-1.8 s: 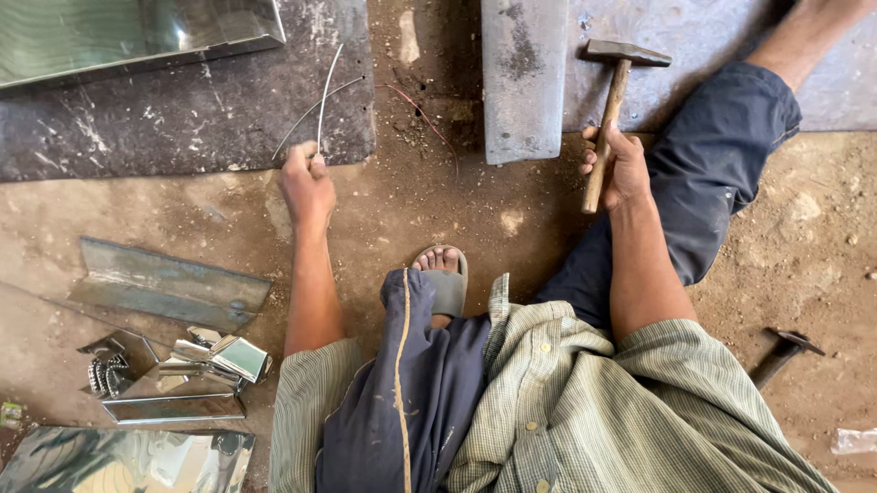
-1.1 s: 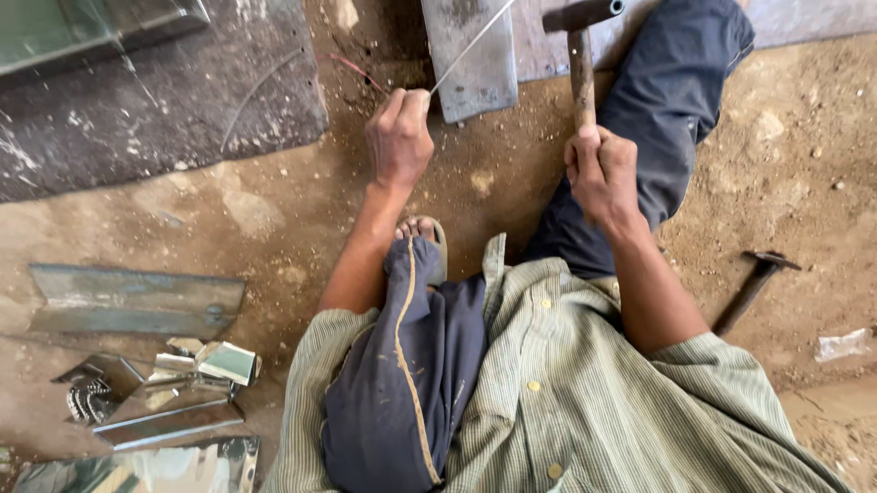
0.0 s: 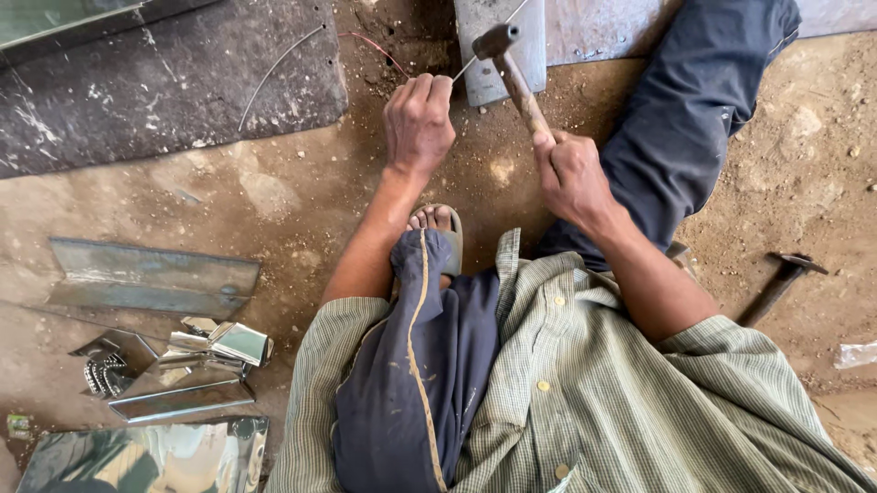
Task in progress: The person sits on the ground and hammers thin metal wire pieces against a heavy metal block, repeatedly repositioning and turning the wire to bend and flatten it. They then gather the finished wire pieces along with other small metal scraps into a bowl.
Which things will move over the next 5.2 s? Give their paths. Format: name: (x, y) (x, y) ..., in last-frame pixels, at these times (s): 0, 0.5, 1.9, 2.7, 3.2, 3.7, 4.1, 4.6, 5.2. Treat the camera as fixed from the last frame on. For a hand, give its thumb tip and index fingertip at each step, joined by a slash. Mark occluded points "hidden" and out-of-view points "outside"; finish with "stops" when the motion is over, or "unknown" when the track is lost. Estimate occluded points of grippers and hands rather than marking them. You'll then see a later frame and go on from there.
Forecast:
wooden-handled hammer: (526, 101) (538, 95) (548, 67) (541, 79) (558, 96) (548, 81) stops
left hand: (433, 87)/(443, 90) (415, 106)/(423, 108) (444, 88)/(444, 83) (424, 94)/(435, 85) (427, 87)/(435, 92) (423, 92)/(437, 77) (420, 89)/(432, 87) (424, 93)/(433, 84) (434, 90)/(439, 93)
right hand: (536, 135)/(551, 166) (546, 124)/(559, 155) (559, 103)/(568, 144) (549, 115)/(562, 151) (565, 121)/(564, 155) (557, 119)/(567, 152) (552, 118)/(564, 154) (556, 114)/(570, 148) (556, 110)/(567, 150)

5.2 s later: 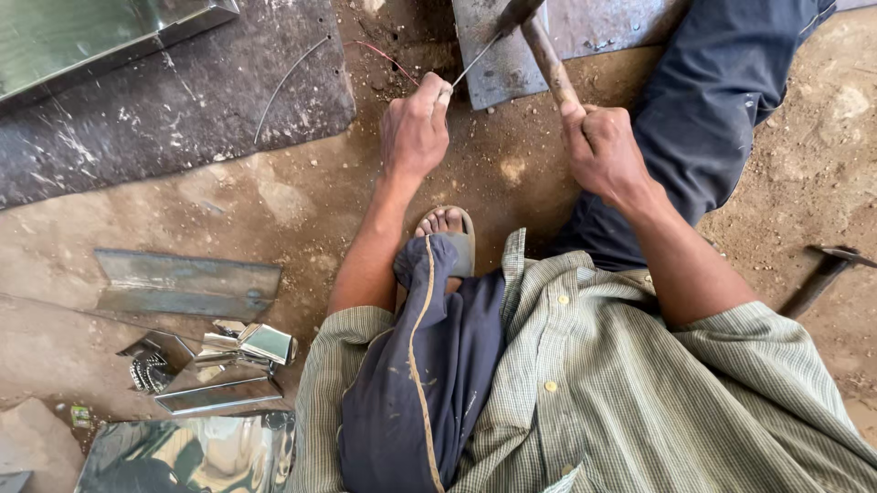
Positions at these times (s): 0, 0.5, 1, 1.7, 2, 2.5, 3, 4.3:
wooden-handled hammer: (554, 73) (553, 69) (545, 85) (550, 97) (560, 75) (546, 96) (568, 109) (539, 114)
thin metal wire: (480, 55) (481, 54) (484, 57) (460, 91) (472, 71) (486, 61) (503, 51) (495, 63)
left hand: (442, 92)/(447, 95) (446, 89)/(453, 94) (455, 85)/(461, 96) (422, 135)/(421, 130) (434, 111)/(436, 106) (448, 89)/(450, 91) (452, 93)/(450, 95) (460, 84)/(462, 83)
right hand: (564, 109)/(578, 148) (565, 106)/(577, 140) (558, 120)/(581, 157) (560, 126)/(582, 157) (570, 111)/(586, 144) (558, 130)/(581, 162) (577, 139)/(589, 175) (552, 145)/(574, 175)

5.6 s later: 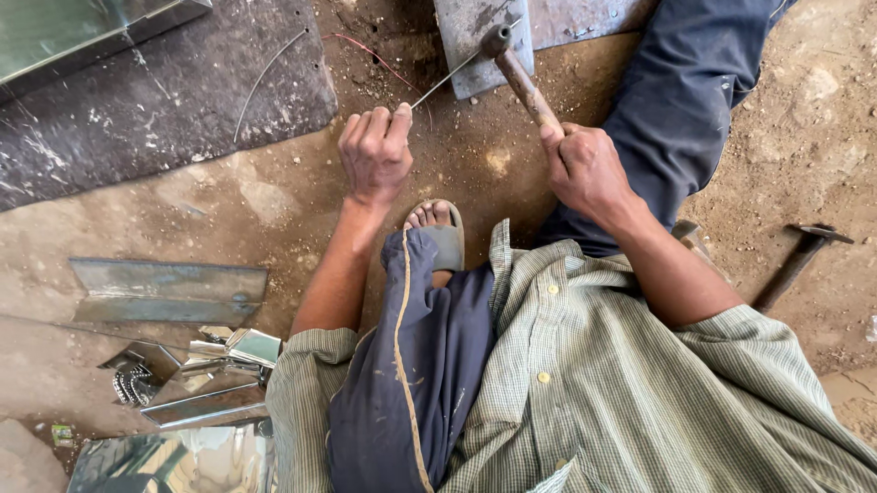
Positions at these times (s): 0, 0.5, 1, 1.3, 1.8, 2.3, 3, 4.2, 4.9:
wooden-handled hammer: (530, 99) (538, 91) (553, 137) (546, 138) (546, 138) (546, 138) (544, 81) (558, 46) (554, 45)
thin metal wire: (447, 78) (434, 89) (393, 76) (469, 114) (493, 163) (459, 62) (471, 57) (464, 74) (472, 61)
left hand: (391, 114)/(404, 104) (383, 125)/(390, 119) (397, 143)/(397, 143) (473, 138)/(471, 140) (460, 150)/(461, 139) (425, 129)/(430, 130) (441, 104)/(441, 105) (431, 141)/(436, 142) (440, 119)/(439, 114)
right hand: (543, 130)/(566, 162) (550, 123)/(572, 158) (570, 136)/(565, 180) (533, 132)/(539, 105) (524, 176)/(544, 178) (578, 106)/(583, 96) (554, 113)/(567, 146) (567, 83)/(581, 118) (563, 77)/(579, 111)

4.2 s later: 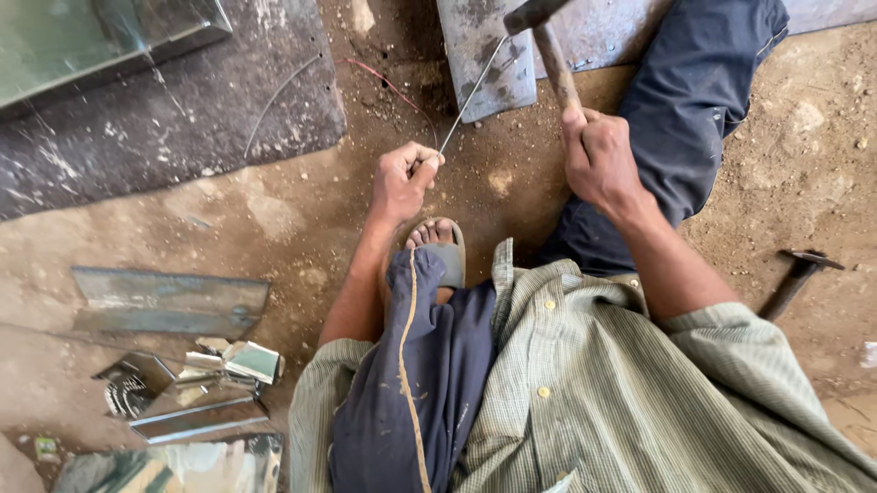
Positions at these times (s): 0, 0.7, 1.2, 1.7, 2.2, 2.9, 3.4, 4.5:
wooden-handled hammer: (559, 75) (556, 75) (543, 101) (537, 122) (567, 103) (556, 116) (546, 123) (548, 52)
thin metal wire: (469, 99) (476, 86) (478, 85) (468, 75) (361, 225) stops
thin metal wire: (274, 96) (274, 96) (274, 96) (274, 96) (274, 96) (289, 105) (308, 132) (471, 53)
left hand: (435, 161)/(439, 162) (444, 140)/(444, 135) (452, 131)/(453, 126) (439, 146)/(438, 144) (305, 185)/(297, 177) (293, 157)/(270, 148) (311, 167)/(303, 162) (451, 118)/(456, 125)
right hand: (567, 109)/(580, 143) (562, 104)/(578, 137) (552, 134)/(568, 165) (553, 151)/(566, 175) (581, 137)/(588, 135) (567, 138)/(577, 163) (552, 146)/(566, 174) (557, 83)/(563, 118)

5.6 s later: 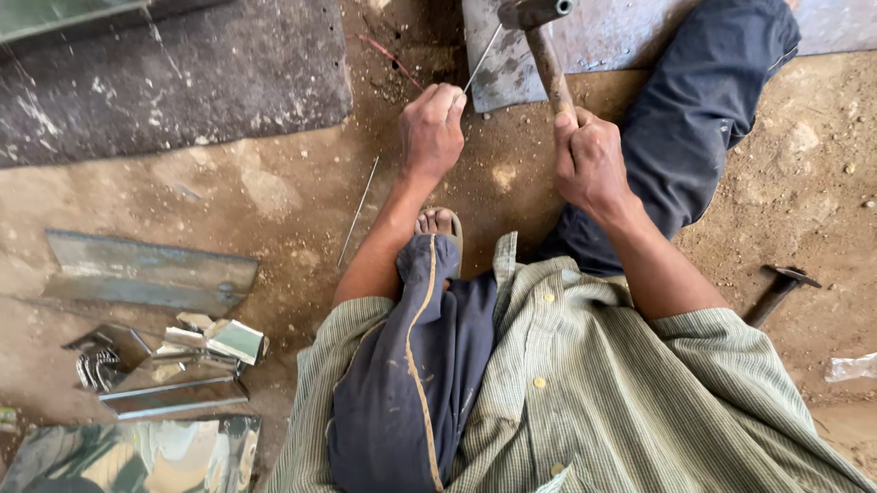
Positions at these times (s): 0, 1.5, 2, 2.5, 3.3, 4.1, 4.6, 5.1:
thin metal wire: (484, 56) (486, 63) (474, 78) (476, 76) (468, 90) (468, 84) stops
left hand: (459, 96)/(458, 96) (449, 111)/(446, 116) (432, 128)/(430, 138) (434, 135)/(434, 133) (420, 145)/(424, 140) (425, 139)/(426, 140) (418, 135)/(417, 135) (419, 141)/(417, 140)
right hand: (557, 111)/(568, 141) (554, 124)/(568, 158) (562, 114)/(577, 146) (574, 118)/(582, 152) (567, 115)/(579, 148) (567, 110)/(574, 146) (559, 108)/(574, 146) (564, 114)/(574, 148)

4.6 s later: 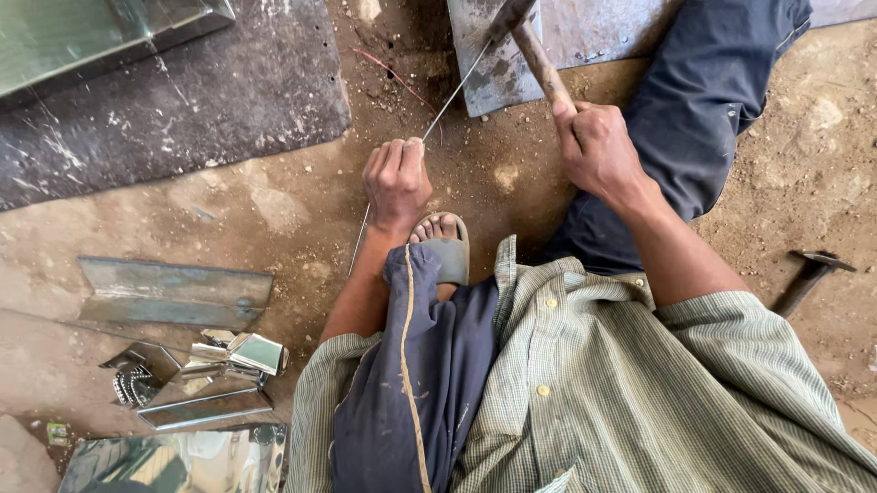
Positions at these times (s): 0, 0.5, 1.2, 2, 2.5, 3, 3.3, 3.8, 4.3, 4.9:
wooden-handled hammer: (544, 73) (553, 81) (543, 74) (547, 72) (547, 59) (542, 71) (543, 71) (549, 70) (566, 67) (565, 67)
thin metal wire: (456, 90) (459, 85) (455, 89) (456, 91) (456, 87) (455, 93) (462, 79) (476, 62) (484, 57) (486, 57)
left hand: (418, 142)/(417, 142) (418, 149)/(417, 147) (413, 143)/(411, 140) (417, 143)/(418, 144) (415, 144)/(415, 141) (414, 144)/(414, 144) (434, 121)/(433, 105) (456, 93)/(452, 80) (450, 77)/(455, 88) (458, 79)/(457, 92)
right hand: (556, 106)/(574, 142) (561, 111)/(574, 144) (553, 100)/(574, 137) (556, 104)/(573, 140) (558, 92)/(580, 130) (554, 103)/(579, 142) (555, 104)/(581, 142) (558, 103)/(581, 139) (574, 101)/(584, 136) (574, 101)/(582, 136)

